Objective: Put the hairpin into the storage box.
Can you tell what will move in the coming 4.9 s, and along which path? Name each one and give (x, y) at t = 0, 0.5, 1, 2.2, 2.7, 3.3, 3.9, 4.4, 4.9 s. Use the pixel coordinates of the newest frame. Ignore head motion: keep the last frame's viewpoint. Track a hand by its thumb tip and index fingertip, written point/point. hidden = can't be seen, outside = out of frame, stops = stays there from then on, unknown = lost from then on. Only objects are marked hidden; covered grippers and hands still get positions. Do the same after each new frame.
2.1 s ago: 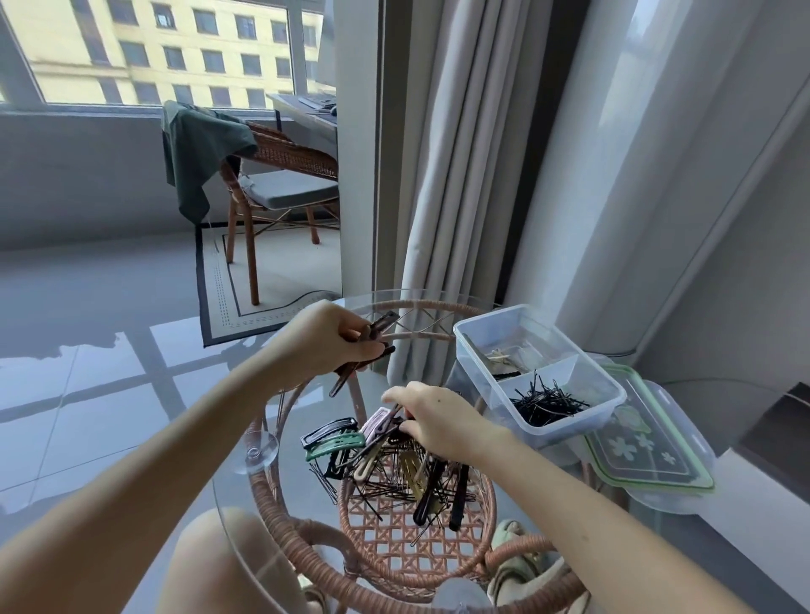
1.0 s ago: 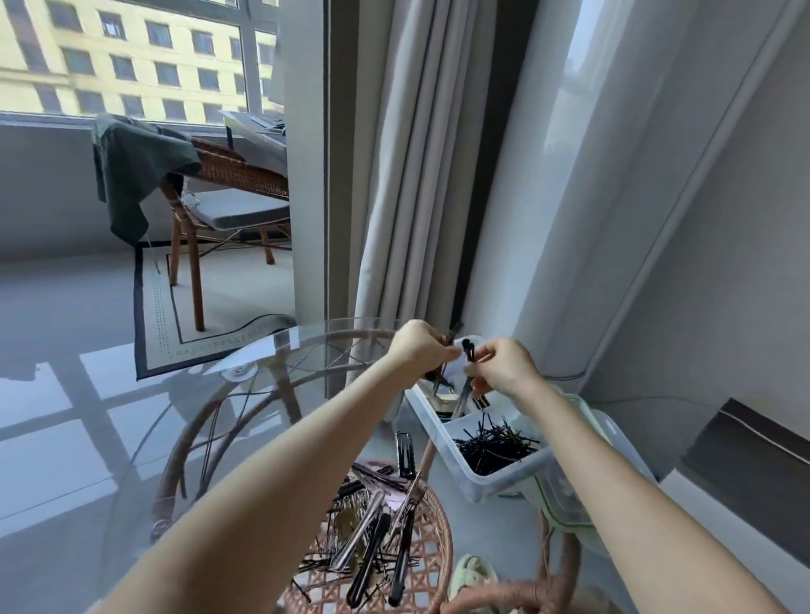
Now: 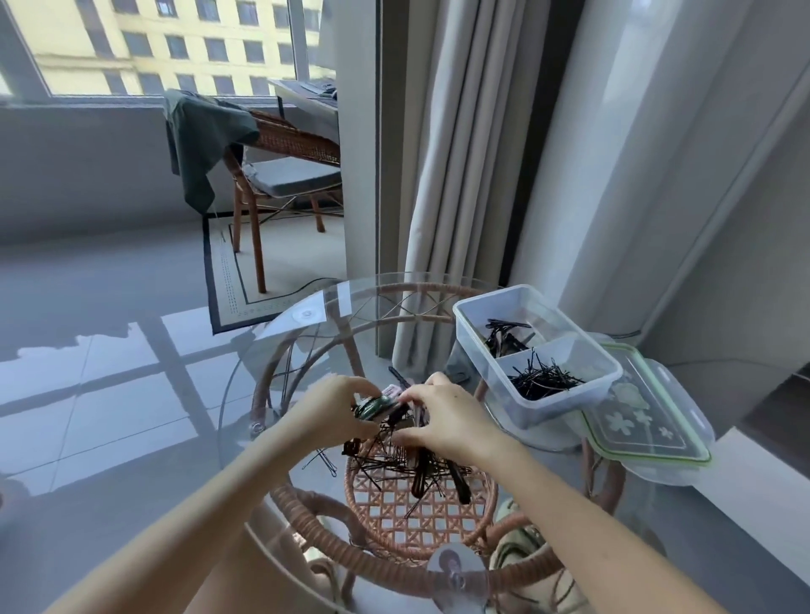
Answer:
green hair clips: (371, 408) (366, 373) (465, 299) (501, 340) (501, 340) (501, 340) (501, 340) hidden hidden
long mauve hair clips: (409, 399) (442, 381) (500, 333) (493, 323) (493, 323) (493, 323) hidden hidden hidden
pink hair clip: (379, 402) (379, 402) (379, 402) (379, 402) (377, 408) (375, 415) (487, 304) (490, 335) (490, 335)
pale pink hair clip: hidden (415, 404) (415, 404) (415, 404) (410, 393) (428, 404) (508, 334) (503, 335) hidden
long black hair clip: (457, 479) (457, 479) (457, 479) (455, 432) (441, 404) (426, 375) (526, 325) hidden hidden
black hair clips: (449, 379) (449, 379) (449, 379) (449, 379) (449, 379) (449, 379) (449, 379) (420, 396) (419, 411)
left hand: (381, 424)/(383, 389) (362, 386)/(368, 381) (464, 315)/(468, 307) (347, 428)/(352, 402) (397, 408)/(375, 410) (379, 408)/(378, 408) (471, 317)/(476, 316) (402, 413)/(376, 396) (393, 415)/(381, 409)
right hand: (387, 436)/(395, 394) (423, 364)/(424, 356) (510, 304)/(510, 317) (478, 423)/(447, 413) (395, 394)/(425, 403) (427, 383)/(441, 404) (521, 314)/(518, 315) (448, 388)/(411, 364) (443, 418)/(430, 401)

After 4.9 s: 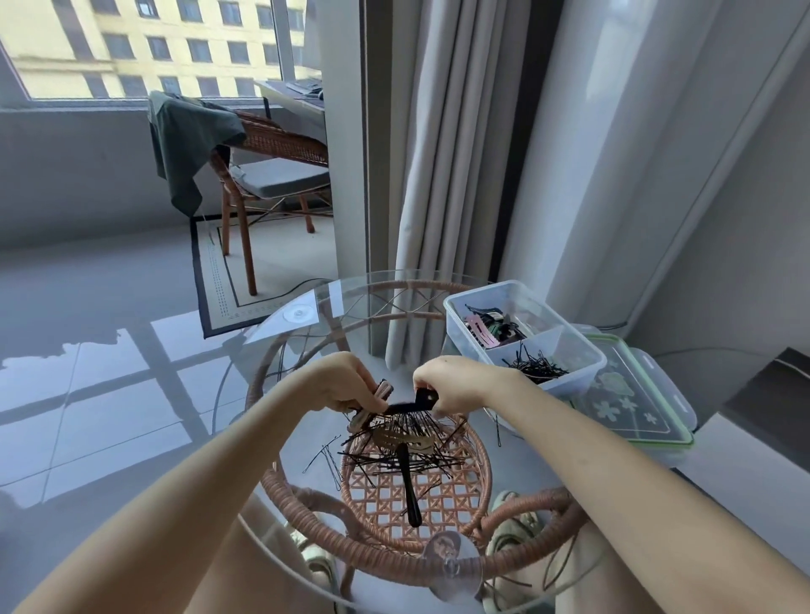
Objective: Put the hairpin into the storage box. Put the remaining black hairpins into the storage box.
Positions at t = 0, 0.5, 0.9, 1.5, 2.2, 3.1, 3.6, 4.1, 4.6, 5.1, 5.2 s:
beige and brown hair clips: (370, 406) (379, 354) (402, 326) (481, 284) (488, 327) (488, 327) hidden hidden hidden hidden hidden
black hair clips: (411, 404) (445, 355) (488, 317) (500, 322) hidden hidden hidden hidden hidden hidden hidden
long black duckbill clip: (409, 485) (409, 485) (409, 485) (409, 485) (413, 475) (510, 298) (492, 329) hidden hidden hidden hidden
gold hair clip: (402, 441) (402, 441) (402, 441) (402, 441) (400, 437) (510, 293) (494, 320) stops
bunch of thin black hairpins: (402, 448) (402, 448) (402, 448) (402, 448) (402, 448) (415, 460) (423, 467) (420, 438) (408, 448) (404, 436) (408, 433)
left hand: (386, 409)/(374, 404) (385, 351)/(378, 355) (406, 321)/(406, 331) (493, 280)/(483, 290) (361, 435)/(362, 408) (507, 451)/(506, 418) (444, 438)/(454, 429) (429, 464)/(408, 382) (401, 492)/(377, 409) (383, 442)/(379, 434) (382, 437)/(380, 434)
right hand: (436, 411)/(423, 395) (462, 359)/(465, 355) (477, 300)/(473, 289) (513, 317)/(510, 311) (385, 460)/(399, 422) (505, 299)/(515, 314) (460, 398)/(453, 379) (411, 465)/(422, 390) (410, 478)/(445, 410) (426, 427)/(430, 430) (431, 421)/(433, 425)

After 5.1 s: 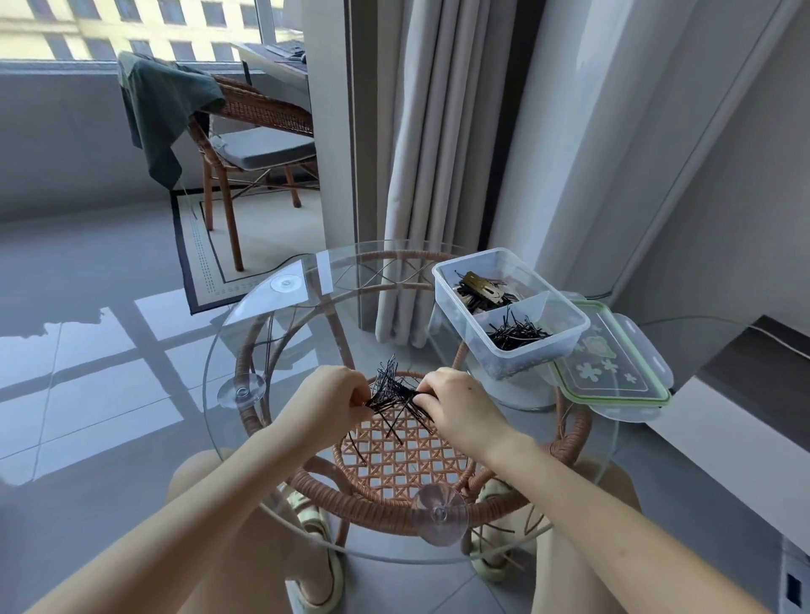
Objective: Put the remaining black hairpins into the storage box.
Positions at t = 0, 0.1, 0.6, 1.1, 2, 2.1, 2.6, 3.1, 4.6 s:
bunch of thin black hairpins: (394, 396) (397, 393) (415, 397) (408, 386) (524, 330) stops
small bunch of thin black hairpins: hidden hidden (431, 402) (431, 402) (431, 402) (431, 402) (411, 396) (406, 420) (436, 420)
left hand: (374, 404)/(370, 397) (372, 400)/(370, 397) (370, 399)/(375, 392) (368, 387)/(363, 395) (499, 312)/(516, 311) (471, 305)/(492, 306) (391, 361)/(389, 337) (376, 336)/(391, 329) (430, 416)/(431, 389)
right hand: (415, 389)/(419, 393) (419, 383)/(422, 387) (532, 309)/(531, 313) (530, 309)/(536, 316) (559, 324)/(542, 327) (545, 328)/(514, 328) (415, 356)/(426, 332) (434, 368)/(412, 361) (504, 318)/(506, 321)

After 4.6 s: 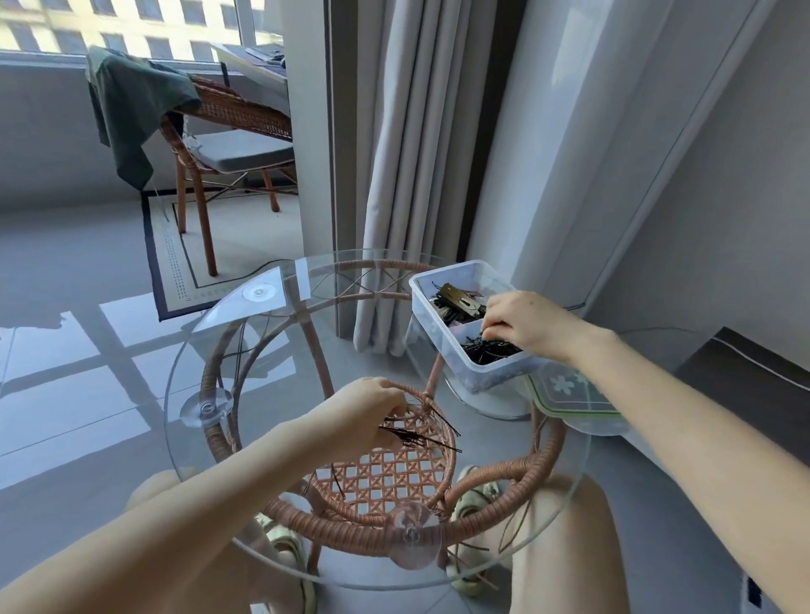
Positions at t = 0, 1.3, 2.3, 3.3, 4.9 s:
small bunch of thin black hairpins: (411, 436) (398, 354) (495, 345) (495, 345) hidden
few thin black hairpins: hidden (332, 428) (332, 428) (337, 429) (353, 403)
left hand: (405, 431)/(407, 403) (391, 363)/(394, 368) (419, 346)/(416, 333) (344, 426)/(345, 404) (336, 409)/(327, 409)
right hand: (480, 331)/(483, 334) (497, 318)/(506, 324) (449, 421)/(443, 380) (341, 427)/(344, 407) (479, 329)/(485, 330)

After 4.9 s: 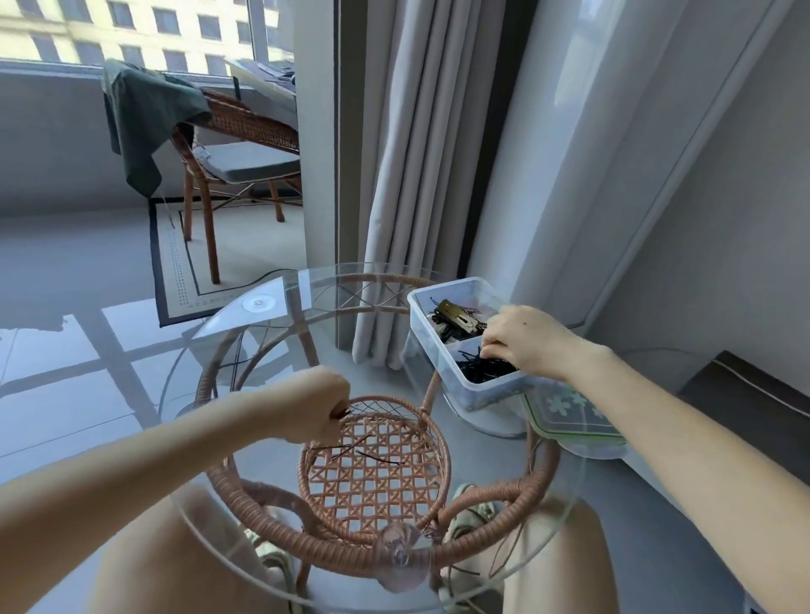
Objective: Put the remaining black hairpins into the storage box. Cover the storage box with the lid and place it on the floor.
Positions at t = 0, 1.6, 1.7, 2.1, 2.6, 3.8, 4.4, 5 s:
clear plastic storage box: (471, 344) (471, 344) (471, 344) (466, 348) (389, 391) (390, 403) stops
green-rimmed lid with flower print: (573, 408) (573, 408) (573, 408) (573, 408) (573, 408) (438, 311) (393, 377) (390, 379)
few thin black hairpins: (347, 418) hidden hidden (374, 352) (433, 400) (437, 419) hidden hidden
right hand: (476, 347)/(481, 348) (497, 346)/(502, 354) (480, 347)/(490, 360) (455, 397)/(469, 403) (457, 440)/(443, 412) (529, 272)/(518, 293) (445, 325)/(469, 348) (456, 320)/(475, 352)

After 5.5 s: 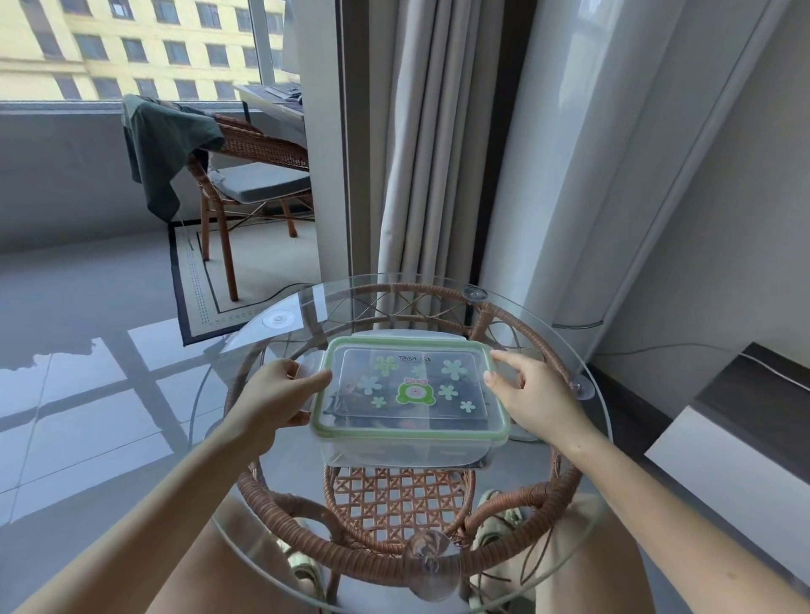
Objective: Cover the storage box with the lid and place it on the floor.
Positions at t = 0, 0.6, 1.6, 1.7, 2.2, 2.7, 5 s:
clear plastic storage box: (409, 411) (409, 412) (397, 416) (394, 417) (407, 412) (404, 410) (361, 441)
green-rimmed lid with flower print: (409, 387) (409, 388) (395, 399) (394, 400) (404, 393) (403, 391) (361, 431)
left hand: (334, 370)/(319, 383) (334, 364)/(306, 413) (356, 366)/(302, 411) (363, 404)/(311, 451) (350, 367)/(332, 415) (351, 361)/(331, 410) (317, 435)/(320, 428)
right hand: (484, 366)/(488, 340) (477, 368)/(511, 401) (439, 365)/(472, 374) (435, 370)/(469, 396) (444, 366)/(446, 409) (450, 371)/(459, 431) (396, 371)/(417, 360)

